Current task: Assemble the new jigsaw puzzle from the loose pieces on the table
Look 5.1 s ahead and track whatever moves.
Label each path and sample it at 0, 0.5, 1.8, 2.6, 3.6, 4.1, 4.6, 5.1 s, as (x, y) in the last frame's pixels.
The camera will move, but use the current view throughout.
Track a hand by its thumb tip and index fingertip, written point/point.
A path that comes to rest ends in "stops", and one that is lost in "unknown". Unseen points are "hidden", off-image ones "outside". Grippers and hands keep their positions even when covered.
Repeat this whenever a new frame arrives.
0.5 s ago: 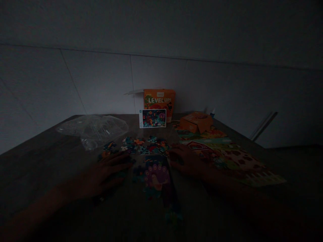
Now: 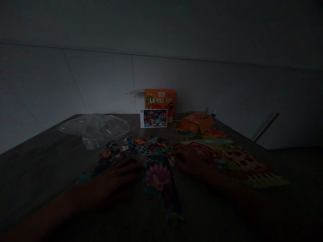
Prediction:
left hand: (128, 192)/(144, 174) (127, 187)/(141, 174) (129, 182)/(140, 175) stops
right hand: (177, 158)/(174, 156) (179, 155)/(174, 152) (175, 158)/(171, 152) (174, 160)/(171, 153) (174, 161)/(169, 154) (169, 166)/(166, 151) stops

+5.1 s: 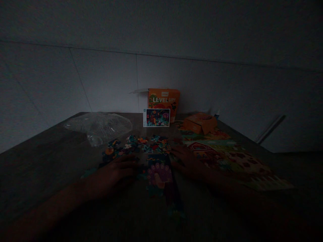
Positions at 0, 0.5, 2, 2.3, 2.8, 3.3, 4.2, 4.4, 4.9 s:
dark teal puzzle piece: hidden hidden (169, 160) (170, 159) (177, 157) (179, 156) hidden hidden (166, 170)
left hand: (131, 179)/(141, 174) (131, 178)/(142, 173) (131, 177)/(141, 173) (131, 178)/(142, 174) (131, 177)/(142, 173) (132, 177)/(143, 173) (131, 183)/(145, 179) (132, 201)/(151, 191) (138, 221)/(158, 198)
right hand: (171, 163)/(169, 152) (172, 163)/(169, 151) (172, 163)/(171, 161) (172, 163)/(172, 163) (181, 159)/(181, 162) (184, 149)/(185, 154) (168, 182)/(168, 174) (171, 177)/(167, 170) (168, 181)/(164, 166)

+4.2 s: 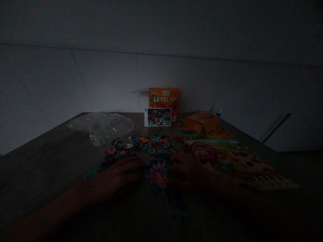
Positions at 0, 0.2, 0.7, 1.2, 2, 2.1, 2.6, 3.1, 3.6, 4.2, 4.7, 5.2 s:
dark teal puzzle piece: hidden hidden (168, 169) (164, 173) (160, 173) (160, 174) (160, 174) (162, 179) (170, 212) (168, 210) stops
left hand: (133, 182)/(147, 178) (134, 200)/(153, 190) (141, 219)/(160, 197) (142, 210)/(162, 178) (138, 205)/(159, 177) (138, 205)/(159, 177) (139, 206)/(160, 178) (141, 212)/(161, 186) (140, 239)/(167, 207) stops
right hand: (170, 181)/(169, 173) (172, 177)/(169, 169) (170, 181)/(165, 165) (170, 181)/(162, 172) (171, 183)/(162, 168) (171, 183)/(162, 169) (170, 183)/(163, 169) (172, 182)/(165, 178) (179, 210)/(171, 207) (183, 220)/(175, 216) (181, 223)/(170, 221) (182, 226)/(166, 222)

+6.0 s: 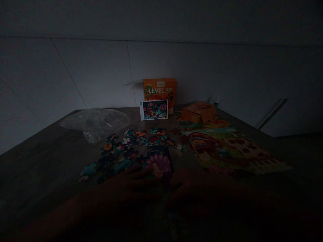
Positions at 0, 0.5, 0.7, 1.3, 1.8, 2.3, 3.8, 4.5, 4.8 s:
left hand: (139, 225)/(162, 195) (140, 225)/(162, 195) (139, 225)/(162, 196) (138, 224)/(162, 195) (140, 224)/(163, 196) (139, 225)/(162, 195) (142, 238)/(168, 212) outside/(168, 213) outside/(168, 210)
right hand: (181, 212)/(165, 211) (181, 215)/(166, 211) (181, 215)/(166, 211) (180, 215)/(165, 211) (181, 217)/(167, 211) (181, 217)/(166, 211) (181, 214)/(167, 202) (183, 215)/(178, 204) (183, 215)/(182, 205)

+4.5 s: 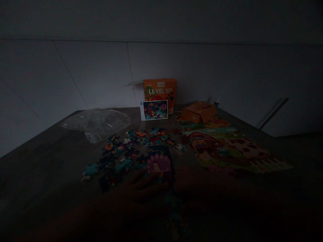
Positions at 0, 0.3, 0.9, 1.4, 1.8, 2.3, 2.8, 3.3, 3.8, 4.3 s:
left hand: (143, 241)/(168, 212) outside/(169, 209) (144, 239)/(170, 209) (145, 238)/(170, 208) (144, 239)/(170, 209) (146, 238)/(170, 206) (144, 220)/(166, 196) (135, 169)/(145, 163) stops
right hand: (184, 214)/(179, 203) (184, 214)/(183, 204) (180, 207)/(188, 202) (178, 207)/(188, 202) (177, 208)/(186, 202) (177, 209)/(185, 207) (174, 207)/(183, 203) (175, 200)/(170, 199) (176, 199)/(173, 199) (177, 199)/(175, 199)

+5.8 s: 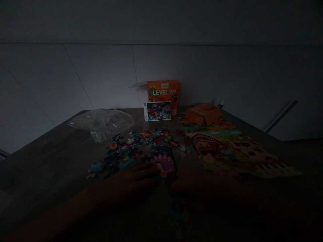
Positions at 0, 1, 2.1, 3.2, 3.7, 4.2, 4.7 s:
light blue puzzle piece: (128, 163) (128, 163) (132, 161) (134, 159) (136, 161) (167, 177) (167, 177)
left hand: (146, 191)/(159, 184) (133, 169)/(132, 151) (133, 169)/(138, 154) (133, 166)/(135, 152) (140, 173)/(139, 155) (149, 207)/(161, 176) (146, 190)/(160, 169)
right hand: (180, 200)/(179, 200) (178, 198)/(171, 188) (178, 195)/(171, 185) (178, 178)/(176, 182) (178, 178)/(174, 182) (173, 184)/(175, 187) (176, 170)/(180, 178)

